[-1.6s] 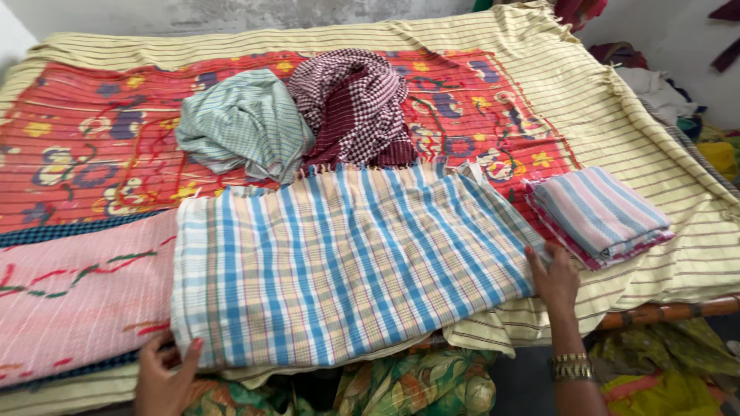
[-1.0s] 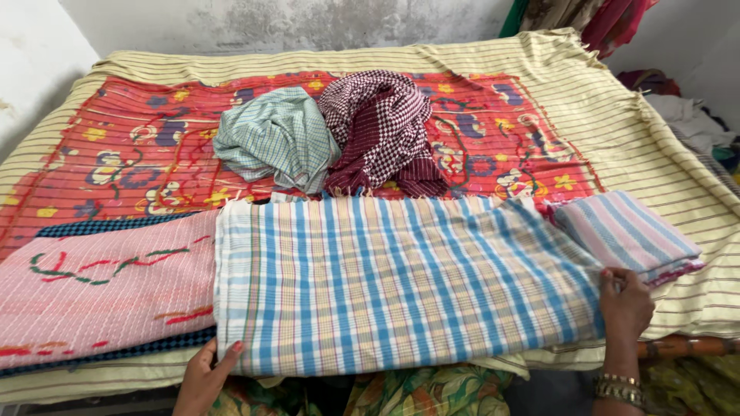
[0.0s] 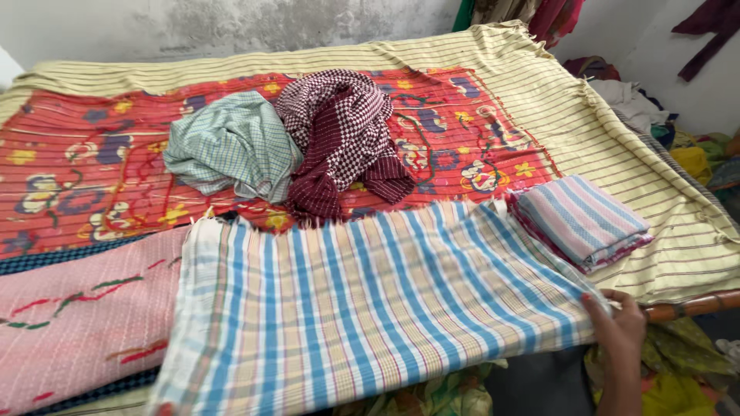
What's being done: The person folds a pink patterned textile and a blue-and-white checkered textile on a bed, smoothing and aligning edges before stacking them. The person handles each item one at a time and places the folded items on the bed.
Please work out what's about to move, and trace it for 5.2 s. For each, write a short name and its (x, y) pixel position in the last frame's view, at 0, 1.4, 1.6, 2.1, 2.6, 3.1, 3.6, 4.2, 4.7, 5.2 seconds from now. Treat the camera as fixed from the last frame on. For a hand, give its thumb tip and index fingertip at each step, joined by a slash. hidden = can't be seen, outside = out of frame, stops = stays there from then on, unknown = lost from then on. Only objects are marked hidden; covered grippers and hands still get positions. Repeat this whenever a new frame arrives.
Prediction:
blue-and-white checkered cloth: (370, 306) (377, 254) (392, 255) (425, 260) (351, 271) (337, 275) (346, 279) (347, 276) (350, 275) (401, 278)
right hand: (586, 297)/(602, 296) (506, 233)/(500, 232) (526, 217)/(523, 210) (553, 217)/(555, 215) (304, 287)/(319, 251) (380, 288)/(388, 263) (420, 303)/(424, 283) (430, 290)/(433, 278) (422, 289)/(437, 268) (469, 288)/(482, 274)

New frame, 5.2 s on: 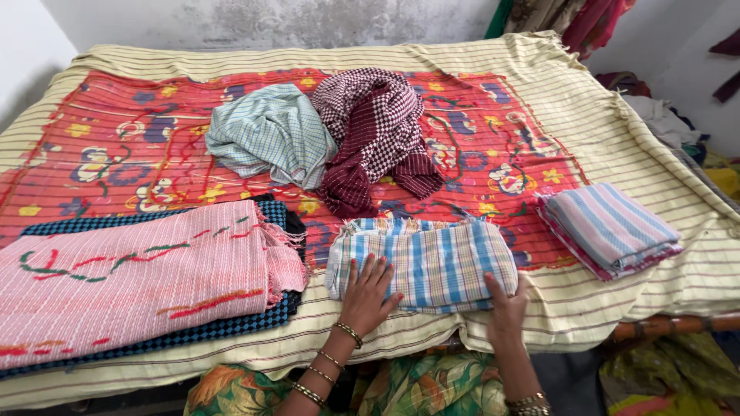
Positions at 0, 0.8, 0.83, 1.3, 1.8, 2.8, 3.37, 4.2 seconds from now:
blue-and-white checkered cloth: (422, 263) (377, 259) (376, 260) stops
left hand: (401, 294)/(388, 265) (330, 261)/(330, 247) (331, 261)/(329, 246) (350, 280)/(346, 254) (337, 283)/(339, 256) (347, 295)/(329, 274) (369, 307)/(344, 267) (332, 292)/(326, 263)
right hand: (489, 276)/(502, 264) (343, 287)/(337, 253) (339, 288)/(336, 255) (364, 265)/(372, 234) (344, 291)/(348, 259) (412, 276)/(415, 267) (411, 281)/(414, 270) (408, 287)/(414, 267)

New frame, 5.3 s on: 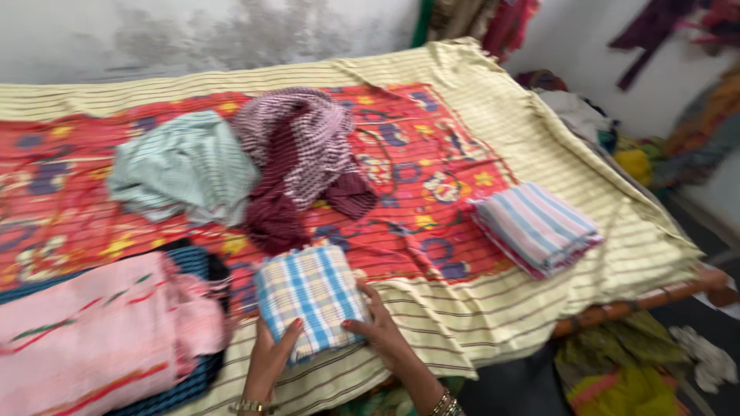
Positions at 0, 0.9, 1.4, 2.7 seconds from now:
blue-and-white checkered cloth: (310, 300) (565, 209) (570, 208) (536, 206)
left hand: (298, 320)/(279, 304) (564, 260)/(518, 216) (504, 272)/(475, 235) (301, 246)/(257, 229)
right hand: (348, 324)/(357, 287) (609, 221)/(609, 212) (531, 211)/(548, 184) (304, 244)/(323, 214)

